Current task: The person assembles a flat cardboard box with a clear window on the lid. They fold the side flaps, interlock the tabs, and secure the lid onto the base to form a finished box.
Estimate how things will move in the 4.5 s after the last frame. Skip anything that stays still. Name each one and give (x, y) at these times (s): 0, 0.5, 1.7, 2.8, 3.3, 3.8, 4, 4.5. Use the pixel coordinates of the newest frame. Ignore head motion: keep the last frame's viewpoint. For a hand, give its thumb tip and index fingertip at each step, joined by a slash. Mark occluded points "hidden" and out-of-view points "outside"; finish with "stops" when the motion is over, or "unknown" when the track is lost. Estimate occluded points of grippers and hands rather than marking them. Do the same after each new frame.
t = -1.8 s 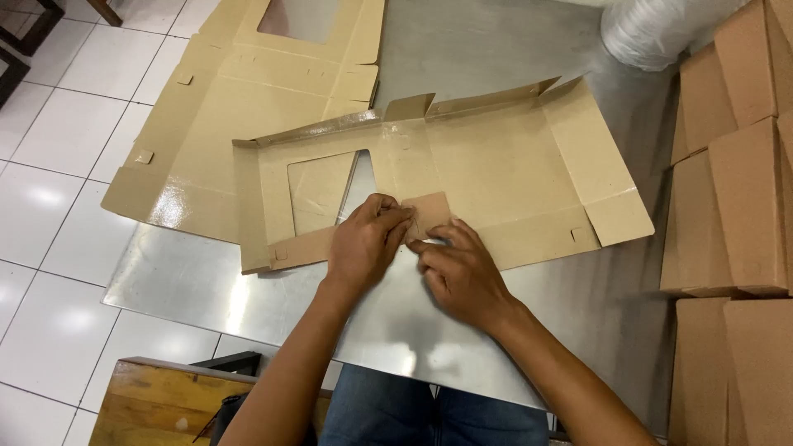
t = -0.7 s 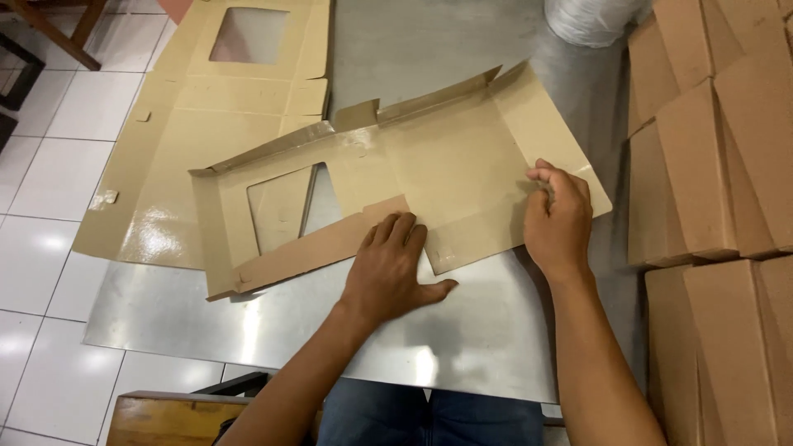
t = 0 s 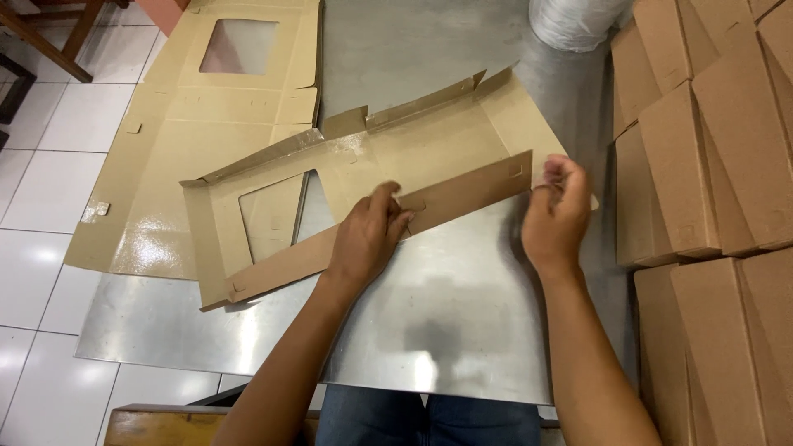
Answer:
left hand: (411, 216)/(398, 190) (406, 220)/(407, 205) stops
right hand: (547, 187)/(550, 163) (479, 223)/(463, 208) (455, 236)/(437, 217) (494, 216)/(482, 198) (429, 248)/(414, 231) (410, 259)/(395, 248) (419, 258)/(399, 245) (481, 222)/(461, 216)

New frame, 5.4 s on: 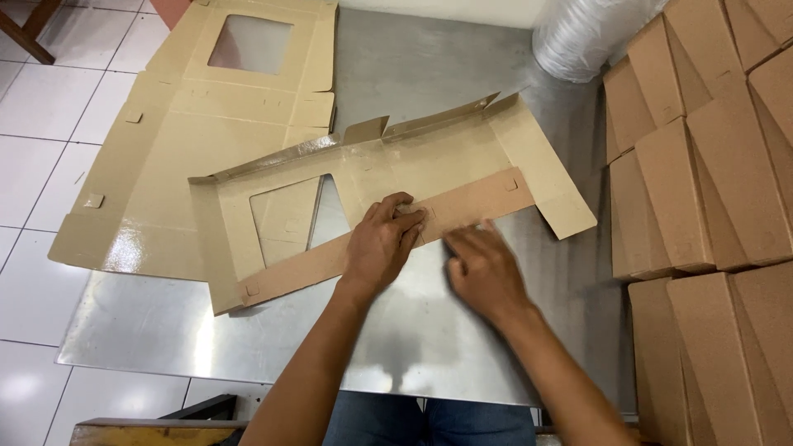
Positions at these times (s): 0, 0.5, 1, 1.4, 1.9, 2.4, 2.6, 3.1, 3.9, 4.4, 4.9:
brown cardboard box with window lid: (393, 182) (392, 183) (393, 183) (376, 190) (348, 213) (351, 209) (352, 210) (353, 209) (346, 210) stops
left hand: (419, 229)/(421, 216) (417, 227)/(419, 215) (418, 227)/(420, 215) (400, 236)/(405, 222) (395, 267)/(396, 257) (506, 306)/(500, 254) (509, 286)/(498, 255) (490, 240)/(482, 211) (481, 236)/(483, 224) stops
right hand: (457, 253)/(442, 235) (445, 259)/(427, 245) (522, 221)/(512, 209) (558, 228)/(562, 201) (539, 246)/(525, 224) (540, 241)/(529, 218) (541, 241)/(527, 224) (529, 225)/(529, 210) (517, 245)/(507, 230) (496, 278)/(489, 281) (520, 273)/(513, 285)

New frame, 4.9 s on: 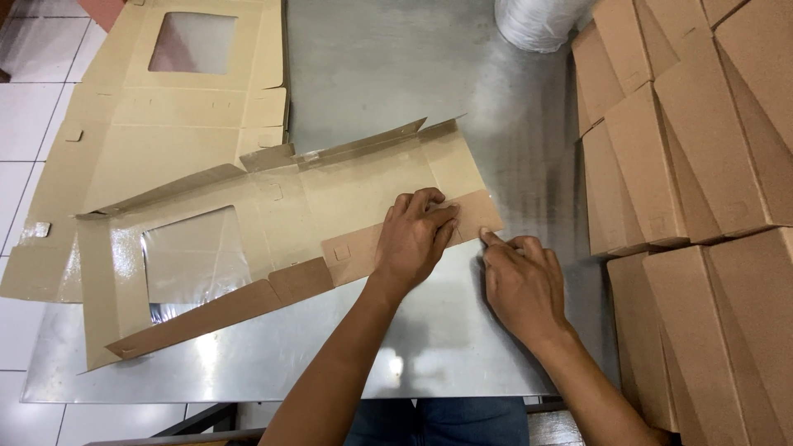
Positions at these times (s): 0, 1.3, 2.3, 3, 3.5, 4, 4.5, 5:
brown cardboard box with window lid: (310, 211) (310, 209) (313, 226) (362, 251) (398, 154) (394, 141) (399, 141) (407, 137)
left hand: (451, 225)/(454, 214) (451, 226)/(454, 214) (458, 245)/(459, 235) (489, 394)/(484, 339) (368, 312)/(371, 278) (360, 336)/(349, 260) (342, 236)/(337, 203) (397, 232)/(396, 206)
right hand: (497, 261)/(491, 274) (509, 256)/(503, 267) (524, 253)/(515, 259) (511, 228)/(521, 249) (558, 200)/(548, 202) (519, 201)/(509, 197) (512, 216)/(509, 188) (493, 229)/(477, 218)

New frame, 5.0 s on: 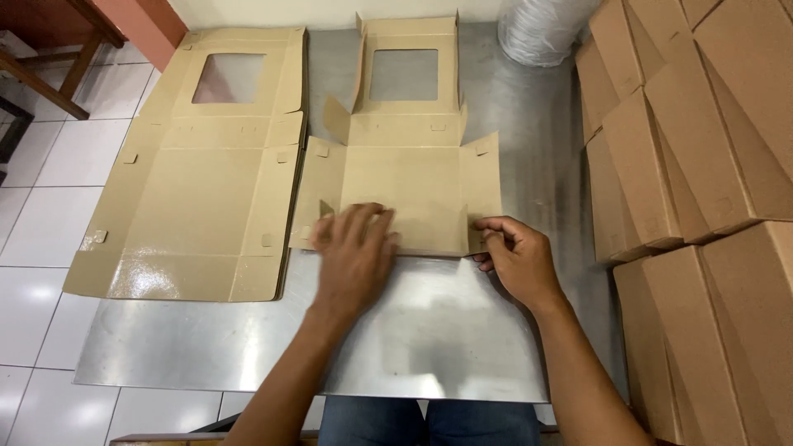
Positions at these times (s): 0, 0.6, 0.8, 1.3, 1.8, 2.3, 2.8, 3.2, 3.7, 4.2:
brown cardboard box with window lid: (403, 149) (414, 148) (417, 148) (420, 147) (420, 147) (421, 146) (419, 147) (417, 146) stops
left hand: (395, 236)/(393, 212) (472, 230)/(462, 234) (471, 226)/(462, 231) (462, 223)/(459, 237) (462, 220)/(460, 230) (466, 222)/(463, 232) (463, 223)/(464, 233) (455, 219)/(460, 223) (462, 230)/(464, 222) (434, 209)/(436, 193)
right hand: (488, 233)/(473, 223) (488, 230)/(482, 200) (496, 229)/(505, 191) (486, 232)/(488, 199) (483, 232)/(482, 205) (480, 227)/(480, 215) (477, 227)/(478, 220) (474, 227)/(473, 229) (470, 228)/(475, 237) (463, 226)/(466, 230)

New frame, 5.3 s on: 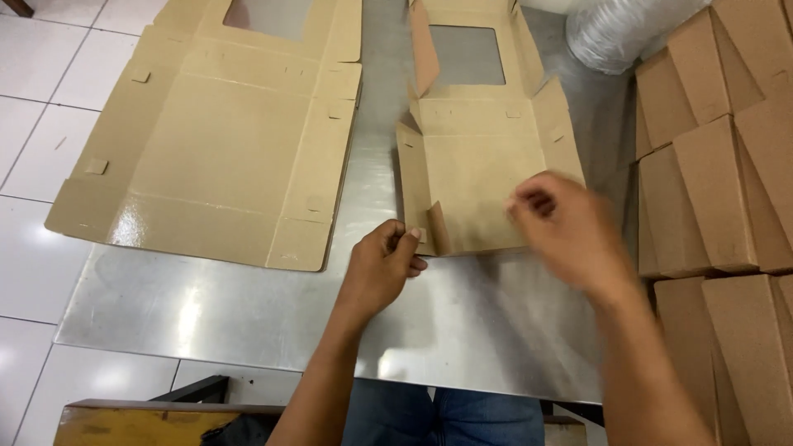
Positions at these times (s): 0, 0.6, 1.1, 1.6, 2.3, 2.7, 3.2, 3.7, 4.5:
brown cardboard box with window lid: (481, 138) (475, 139) (476, 141) (481, 141) (482, 142) (491, 143) (463, 156) (473, 158) (477, 158)
left hand: (413, 233)/(419, 244) (432, 228)/(443, 237) (440, 228)/(452, 240) (436, 218)/(440, 234) (450, 222)/(452, 239) (455, 217)/(441, 245) (379, 221)/(357, 230) (362, 245)/(348, 250) (357, 251)/(349, 266)
right hand: (511, 203)/(513, 199) (462, 228)/(462, 244) (458, 226)/(457, 241) (470, 218)/(470, 236) (453, 237)/(454, 246) (449, 238)/(454, 247) (494, 214)/(485, 204) (520, 209)/(541, 161) (531, 222)/(543, 164)

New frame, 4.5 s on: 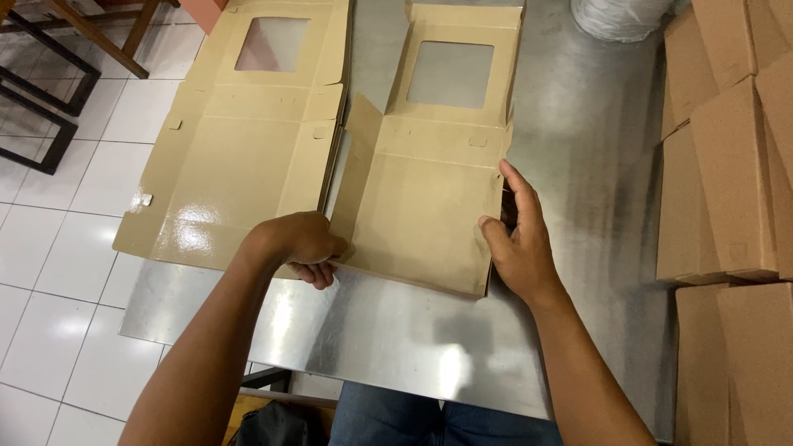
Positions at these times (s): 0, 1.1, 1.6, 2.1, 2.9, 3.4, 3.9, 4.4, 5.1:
brown cardboard box with window lid: (435, 162) (437, 161) (439, 157) (437, 159) (426, 172) (433, 173) (432, 173) (436, 181) (449, 206)
left hand: (332, 259)/(329, 272) (369, 173)/(341, 176) (380, 142)/(371, 127) (382, 109)/(378, 105) (370, 133)/(363, 134) (378, 132)/(374, 136) (381, 131)/(377, 139) (367, 133)/(367, 132) (369, 199)/(389, 198)
right hand: (487, 224)/(501, 162) (490, 227)/(500, 161) (490, 225)/(498, 160) (493, 226)/(500, 159) (496, 198)/(516, 168) (501, 172)/(488, 123) (494, 130)/(499, 119) (499, 138)/(512, 118) (510, 178)/(504, 168)

